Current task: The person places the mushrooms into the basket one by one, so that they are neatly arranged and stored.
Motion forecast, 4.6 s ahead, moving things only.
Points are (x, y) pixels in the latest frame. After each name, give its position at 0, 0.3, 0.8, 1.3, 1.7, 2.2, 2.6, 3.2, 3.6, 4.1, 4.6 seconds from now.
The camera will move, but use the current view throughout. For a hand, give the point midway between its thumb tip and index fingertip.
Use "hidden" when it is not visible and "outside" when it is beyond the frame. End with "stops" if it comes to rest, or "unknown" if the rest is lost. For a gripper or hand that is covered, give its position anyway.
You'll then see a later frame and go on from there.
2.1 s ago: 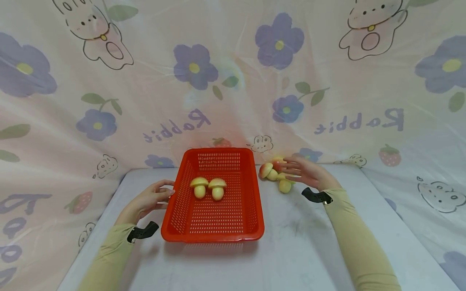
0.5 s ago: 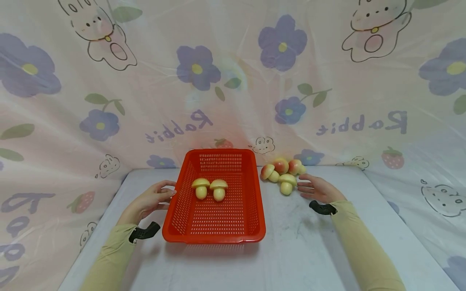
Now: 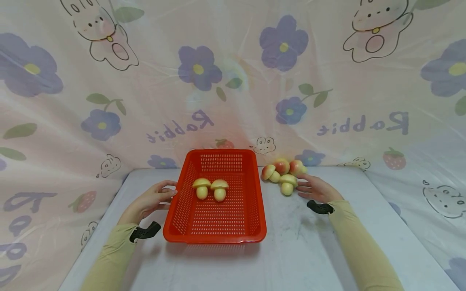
yellow toy mushroom with a reddish cap: (288, 185) (288, 185) (288, 185) (287, 185) (288, 185) (291, 187) (291, 187) (285, 184) (282, 181) (279, 178) (272, 176)
right hand: (301, 177) (299, 176) (292, 179) (288, 175) (288, 177) (295, 180) (296, 181) (290, 178) (289, 174) (284, 171) (276, 168)

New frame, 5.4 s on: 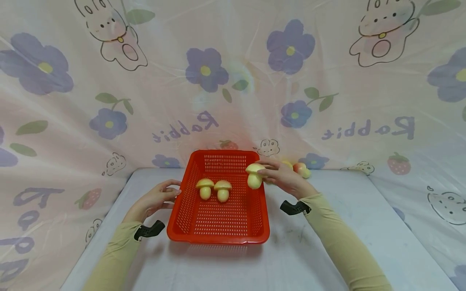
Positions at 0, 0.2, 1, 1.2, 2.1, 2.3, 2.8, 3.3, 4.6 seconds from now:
yellow toy mushroom with a reddish cap: (256, 175) (252, 175) (240, 176) (239, 177) (236, 182) (236, 183) (237, 187) (239, 188) (238, 191)
right hand: (259, 167) (256, 168) (243, 170) (242, 171) (237, 177) (237, 178) (237, 181) (238, 182) (240, 184)

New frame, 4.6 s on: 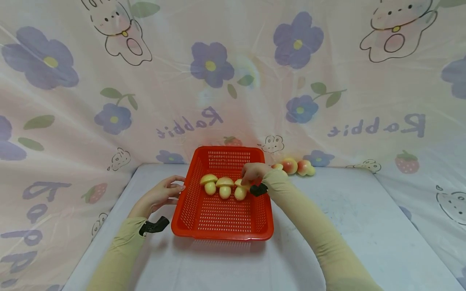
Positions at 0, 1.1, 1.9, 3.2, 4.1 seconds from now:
right hand: (244, 182) (244, 177) (249, 168) (294, 160) (316, 167)

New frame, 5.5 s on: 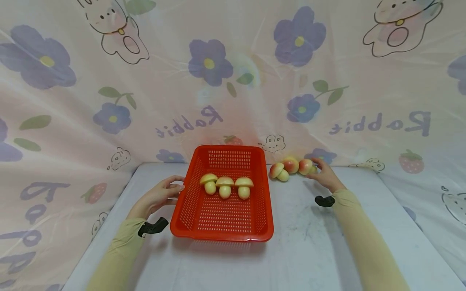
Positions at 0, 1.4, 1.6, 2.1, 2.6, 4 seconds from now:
yellow toy mushroom with a reddish cap: (307, 167) (306, 170) (306, 173) (306, 177) (306, 179) (286, 172)
right hand: (312, 167) (308, 169) (308, 170) (309, 170) (309, 172) (291, 167)

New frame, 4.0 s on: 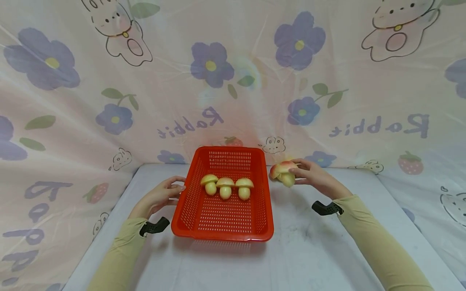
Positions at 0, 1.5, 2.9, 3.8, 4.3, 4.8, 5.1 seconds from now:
yellow toy mushroom with a reddish cap: (286, 173) (229, 186) (211, 195) (207, 201) (205, 205) stops
right hand: (291, 168) (231, 180) (211, 190) (206, 198) (204, 201) (205, 206) (205, 206)

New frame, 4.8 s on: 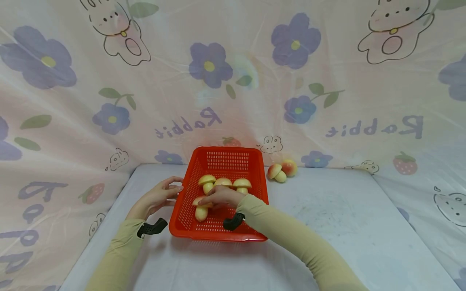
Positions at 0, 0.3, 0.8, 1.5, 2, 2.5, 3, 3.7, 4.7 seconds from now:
right hand: (203, 206) (202, 206) (205, 204) (207, 191) (215, 178) (233, 166) (253, 159) (284, 157) (305, 156)

